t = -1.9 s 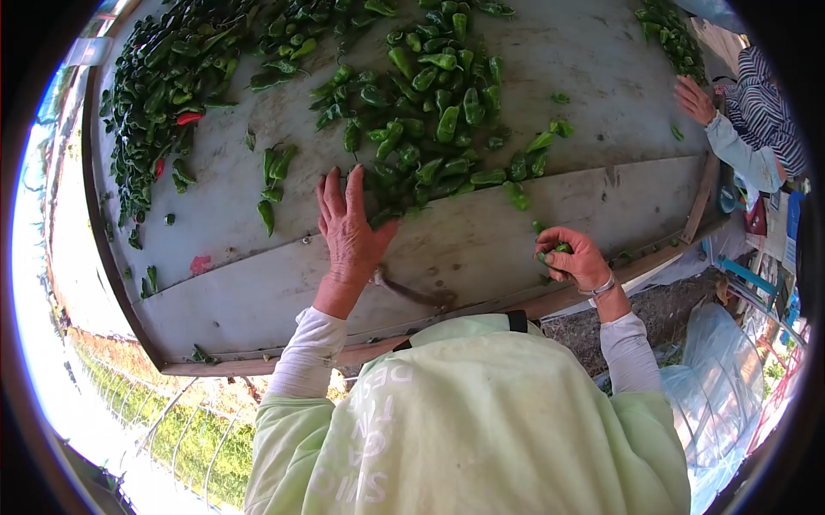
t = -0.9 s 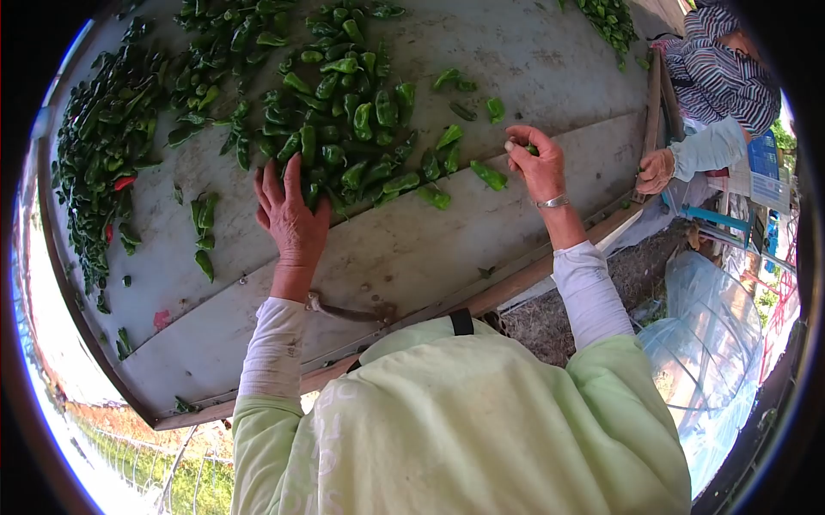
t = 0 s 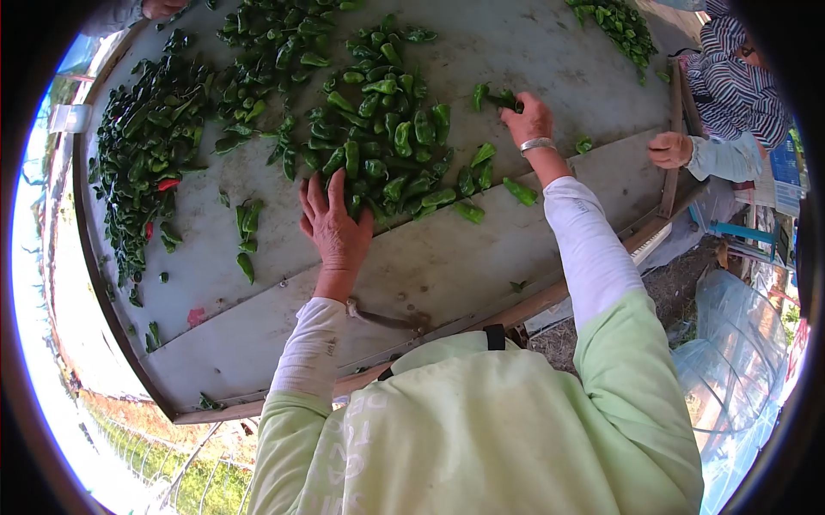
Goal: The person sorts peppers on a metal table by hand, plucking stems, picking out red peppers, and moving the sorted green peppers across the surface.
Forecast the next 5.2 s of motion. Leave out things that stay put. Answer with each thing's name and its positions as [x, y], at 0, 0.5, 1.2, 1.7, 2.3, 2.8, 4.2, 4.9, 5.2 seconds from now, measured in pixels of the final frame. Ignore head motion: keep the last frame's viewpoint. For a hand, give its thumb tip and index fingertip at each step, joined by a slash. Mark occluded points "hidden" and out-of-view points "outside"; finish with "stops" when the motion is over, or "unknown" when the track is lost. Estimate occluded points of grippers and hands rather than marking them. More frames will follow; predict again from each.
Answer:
pile of bright green peppers: [380, 133] [382, 132] [397, 125] [438, 107] [428, 109] [474, 103] [462, 92] [461, 99] [461, 99]
handful of green pepper pieces: [507, 100] [566, 174] hidden hidden hidden hidden hidden hidden hidden
dark green pepper scraps: hidden hidden hidden hidden hidden hidden [274, 79] [277, 80] [316, 43]
left hand: [363, 208]/[339, 170] [364, 209]/[341, 173] [425, 229]/[395, 171] [280, 199]/[240, 179] [363, 139]/[311, 107] [462, 110]/[431, 67] [352, 96]/[384, 64] [278, 83]/[275, 77] [315, 54]/[313, 48]
right hand: [503, 111]/[511, 98] [568, 161]/[552, 151] [525, 229]/[533, 189] [526, 143]/[534, 116] [514, 150]/[525, 129] [522, 155]/[527, 129] [513, 150]/[526, 126] stops

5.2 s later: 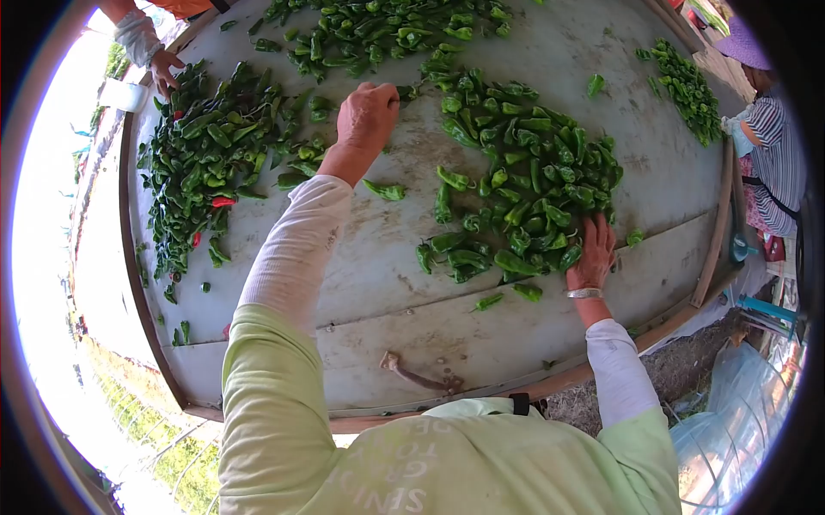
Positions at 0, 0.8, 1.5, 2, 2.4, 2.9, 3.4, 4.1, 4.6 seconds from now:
pile of bright green peppers: [528, 178] [528, 178] [528, 178] [528, 178] [528, 178] [536, 173] [561, 188] stops
short red pepper: [222, 202] [222, 202] [222, 202] [213, 210] hidden hidden hidden [455, 76] [467, 96]
dark green pepper scraps: [394, 95] [384, 95] [192, 423] hidden hidden hidden hidden hidden hidden
left hand: [393, 107]/[391, 100] [389, 101]/[393, 87] [198, 419]/[188, 414] [232, 213]/[230, 206] [267, 178]/[265, 168] [488, 117]/[482, 81] [522, 139]/[510, 130] [453, 82]/[447, 76] [469, 106]/[462, 99]

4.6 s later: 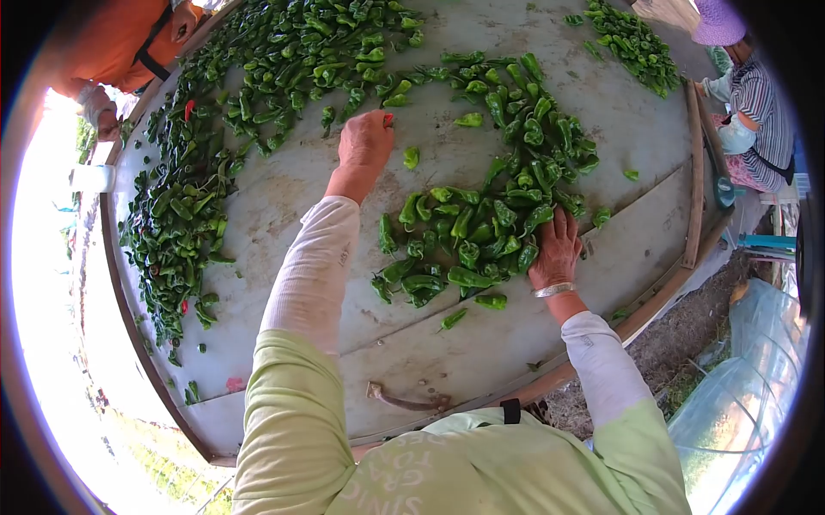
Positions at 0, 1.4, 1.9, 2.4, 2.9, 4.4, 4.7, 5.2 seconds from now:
pile of bright green peppers: [509, 193] [509, 193] [509, 193] [509, 193] [498, 211] [559, 101] [531, 118] [531, 118]
short red pepper: [388, 120] [332, 126] [327, 127] [242, 362] hidden [353, 482] [385, 423] [411, 355]
left hand: [391, 130]/[384, 124] [331, 140]/[329, 125] [321, 137]/[322, 131] [256, 362]/[256, 357] outside [334, 478]/[346, 474] [356, 404]/[375, 388] [329, 398]/[327, 372]
right hand: [524, 236]/[546, 205] [523, 235]/[547, 204] [523, 236]/[546, 204] [527, 237]/[544, 209] [511, 294]/[517, 262] [489, 178]/[482, 152] [393, 441]/[368, 429] [405, 353]/[404, 349]

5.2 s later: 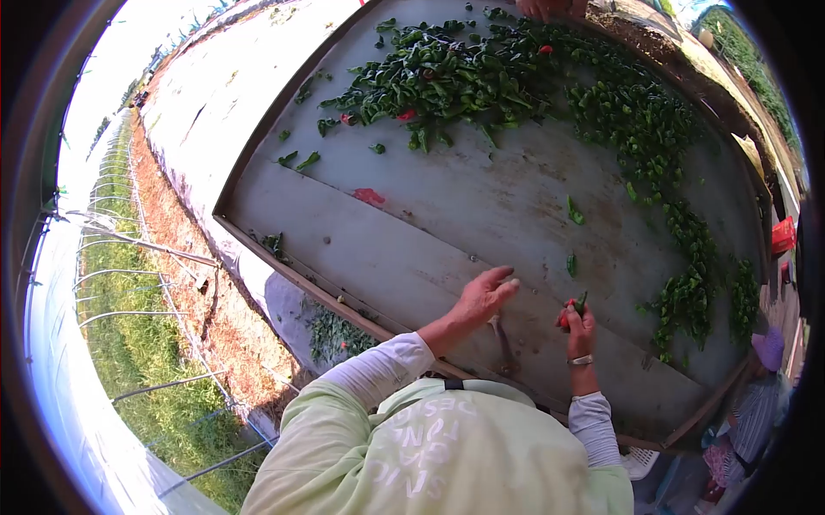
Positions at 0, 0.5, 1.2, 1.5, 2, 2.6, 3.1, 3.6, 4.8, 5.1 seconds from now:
short red pepper: [567, 313] [594, 323] [594, 316] [595, 314] [597, 315] [603, 286] [603, 270] [603, 253] [595, 476] [610, 469]
slender red pepper: [405, 116] [405, 116] [436, 150] [473, 201] [493, 210] [517, 222] stops
large red pepper: hidden hidden [480, 111] [521, 143] [561, 171] [561, 171] [561, 171] [561, 171] [614, 459] [618, 456]
pile of dark green peppers: [438, 85] [438, 85] [467, 130] [502, 177] [541, 216] [539, 235] stops
left hand: [513, 282]/[508, 268] [317, 148]/[291, 150] [453, 108]/[439, 91] [501, 170]/[493, 139] [556, 232]/[557, 206] [483, 213]/[480, 190] [448, 188]/[429, 167] stops
right hand: [570, 307]/[567, 305] [601, 314]/[598, 316] [592, 310]/[592, 315] [590, 309]/[591, 316] [593, 311]/[597, 314] [610, 265]/[606, 269] [575, 244]/[581, 236] [614, 242]/[606, 232] [610, 468]/[604, 461] [628, 478]/[620, 487]

